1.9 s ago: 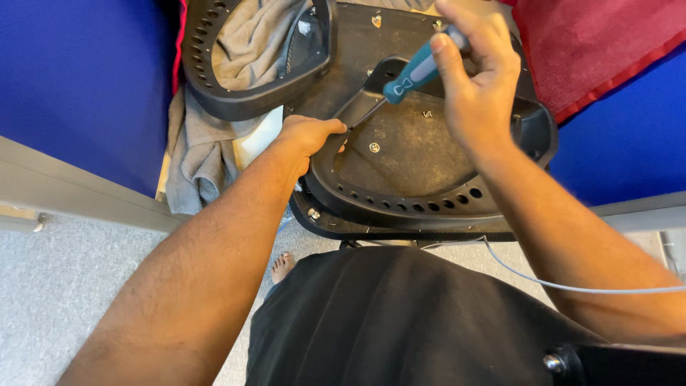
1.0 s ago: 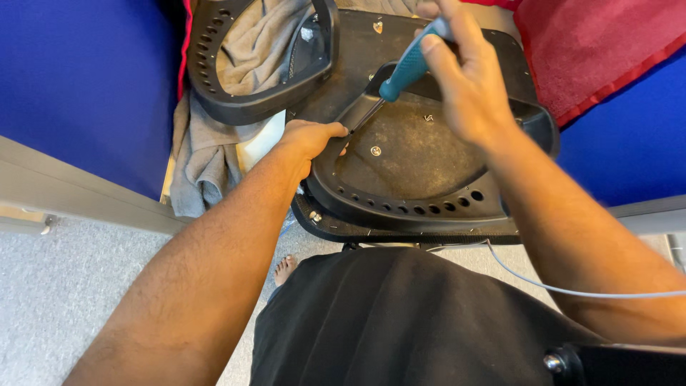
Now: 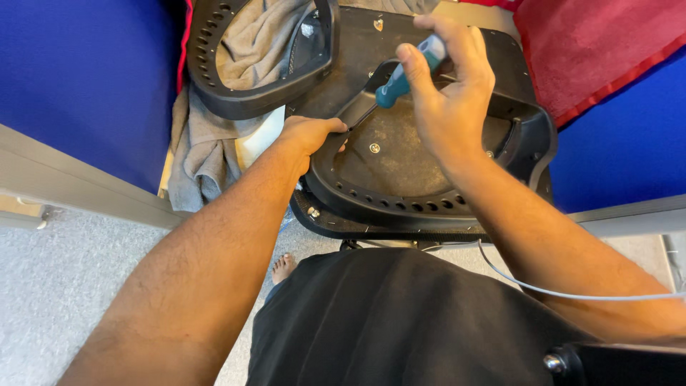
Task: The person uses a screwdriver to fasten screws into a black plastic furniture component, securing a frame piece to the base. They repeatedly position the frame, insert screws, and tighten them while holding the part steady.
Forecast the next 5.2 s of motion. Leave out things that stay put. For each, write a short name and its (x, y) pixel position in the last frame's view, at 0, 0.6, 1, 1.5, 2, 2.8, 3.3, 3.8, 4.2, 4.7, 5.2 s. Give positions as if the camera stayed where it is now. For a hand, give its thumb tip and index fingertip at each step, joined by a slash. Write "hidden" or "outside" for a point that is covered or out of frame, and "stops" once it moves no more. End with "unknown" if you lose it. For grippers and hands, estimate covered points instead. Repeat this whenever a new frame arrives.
teal and grey screwdriver: (397, 86) (401, 77) (394, 78) (394, 76) (436, 86) (561, 182) (546, 171) (542, 176) stops
black plastic armrest frame with holes: (416, 208) (417, 206) (418, 206) (418, 204) (414, 202) (452, 211) (464, 209) stops
left hand: (344, 125)/(342, 132) (344, 116)/(342, 130) (341, 110)/(341, 129) (341, 110)/(340, 129) (345, 117)/(330, 128) (454, 124)/(457, 120) (445, 129)/(451, 123) (443, 127)/(455, 120) (454, 129)/(454, 122) (453, 127)/(459, 115) (454, 126)/(454, 124)
right hand: (399, 51)/(415, 13) (416, 51)/(424, 4) (411, 52)/(418, 7) (414, 73)/(417, 14) (469, 66)/(509, 31) (623, 173)/(621, 172) (603, 162)/(604, 162) (596, 158)/(591, 165) (594, 158)/(590, 165) (588, 155)/(581, 164) (591, 157)/(579, 165)

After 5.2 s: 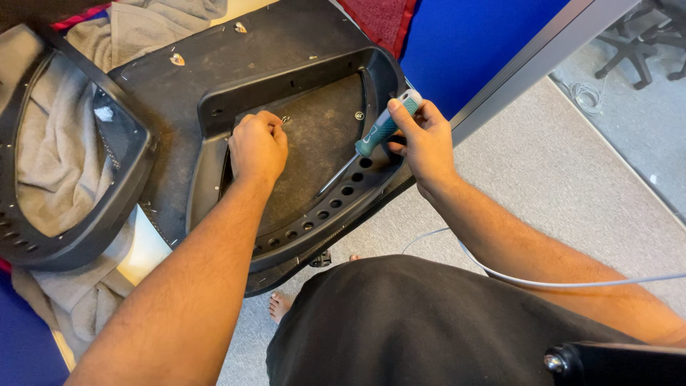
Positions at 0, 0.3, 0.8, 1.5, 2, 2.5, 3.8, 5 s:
teal and grey screwdriver: (372, 140) (370, 141) (387, 136) (418, 153) (396, 107) (398, 149) (358, 137) (237, 149)
black plastic armrest frame with holes: (331, 209) (329, 213) (317, 230) (329, 205) (326, 174) (316, 175) (322, 176) (309, 187)
left hand: (277, 129)/(277, 126) (284, 144)/(288, 143) (226, 231)/(223, 229) (240, 214)/(239, 213) (250, 196)/(247, 195) (244, 206)/(248, 199) (248, 202)/(248, 198) (234, 211)/(241, 213)
right hand: (394, 103)/(395, 108) (393, 103)/(393, 110) (418, 90)/(416, 100) (395, 125)/(409, 108) (367, 81)/(380, 68) (371, 113)/(386, 99) (360, 89)/(334, 63) (232, 135)/(251, 74)

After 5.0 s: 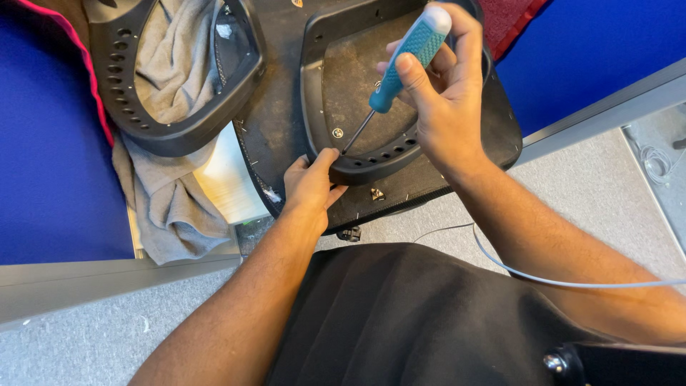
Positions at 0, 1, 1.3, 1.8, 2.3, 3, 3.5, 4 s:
teal and grey screwdriver: (393, 84) (385, 89) (390, 86) (373, 98) (355, 99) (362, 93) (371, 81) (377, 80)
black plastic armrest frame with holes: (407, 150) (404, 155) (408, 148) (391, 160) (380, 168) (384, 163) (396, 153) (402, 145)
left hand: (333, 152)/(334, 158) (335, 152)/(334, 158) (336, 152)/(334, 159) (335, 154)/(334, 158) (335, 154)/(336, 157) (333, 155)/(329, 159) (312, 140)/(330, 149) (309, 139)/(326, 148)
right hand: (401, 67)/(436, 16) (383, 75)/(409, 20) (407, 75)/(423, 5) (367, 73)/(384, 19) (348, 96)/(359, 48) (352, 75)/(364, 21) (362, 60)/outside (392, 65)/(404, 9)

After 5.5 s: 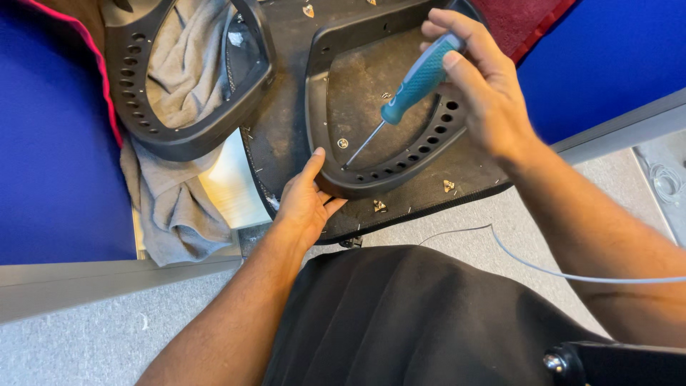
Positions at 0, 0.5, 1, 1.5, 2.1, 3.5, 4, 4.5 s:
teal and grey screwdriver: (405, 99) (376, 102) (374, 108) (530, 80) (518, 131) (512, 142) (508, 144) (506, 143)
black plastic armrest frame with holes: (413, 160) (412, 162) (403, 170) (393, 160) (376, 158) stops
left hand: (317, 152)/(336, 161) (319, 151)/(337, 160) (320, 151)/(340, 161) (285, 157)/(281, 146) (324, 116)/(315, 101) (347, 152)/(348, 152) stops
right hand: (432, 65)/(432, 28) (396, 73)/(391, 18) (364, 75)/(381, 25) (571, 9)/outside (539, 72)/(544, 51) (527, 87)/(531, 67) (521, 91)/(525, 70) (519, 89)/(522, 67)

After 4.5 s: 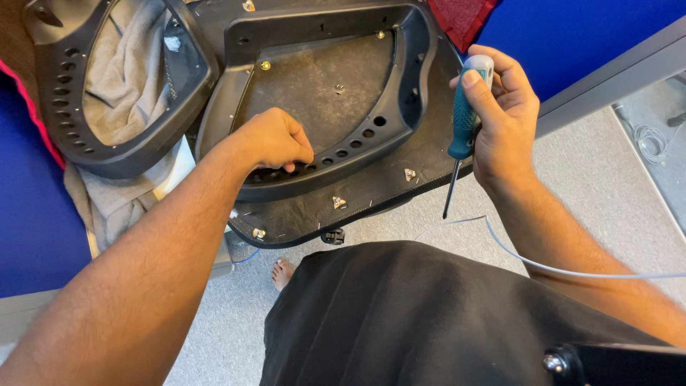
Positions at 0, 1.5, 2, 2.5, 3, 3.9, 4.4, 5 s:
teal and grey screwdriver: (463, 135) (340, 85) (350, 79) (349, 85) (362, 83) (349, 86) (344, 88) (336, 87)
black plastic armrest frame with holes: (336, 161) (323, 166) stops
right hand: (469, 78)/(472, 53) (341, 49)/(364, 3) (361, 30)/outside (354, 47)/(379, 9) (375, 42)/(402, 4) (361, 42)/(376, 1) (356, 60)/(363, 5) (346, 50)/outside

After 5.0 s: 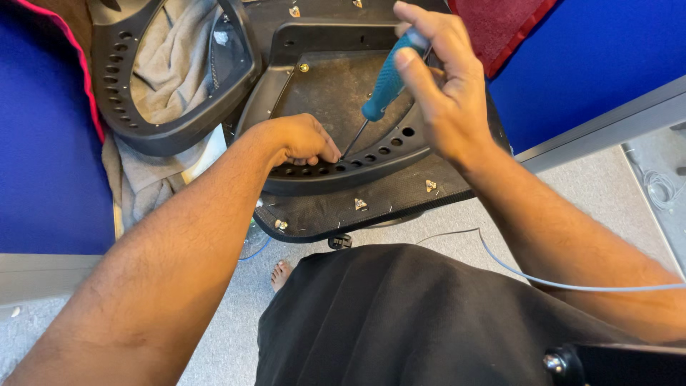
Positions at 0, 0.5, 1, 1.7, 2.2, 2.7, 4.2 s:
teal and grey screwdriver: (383, 94) (375, 99) (370, 93) (366, 98) (368, 91) (366, 95) (541, 106)
black plastic armrest frame with holes: (348, 168) (350, 170) (350, 169) (351, 167) (349, 168) (353, 168) (385, 163)
left hand: (333, 160)/(336, 159) (333, 159)/(336, 159) (332, 158)/(338, 160) (331, 158)/(339, 159) (333, 159)/(338, 161) (331, 159)/(339, 160) (400, 186)/(377, 155)
right hand: (398, 60)/(396, 12) (380, 56)/(385, 19) (373, 56)/(376, 6) (359, 61)/(367, 11) (371, 73)/(375, 20) (372, 82)/(368, 31) (583, 70)/(628, 40)

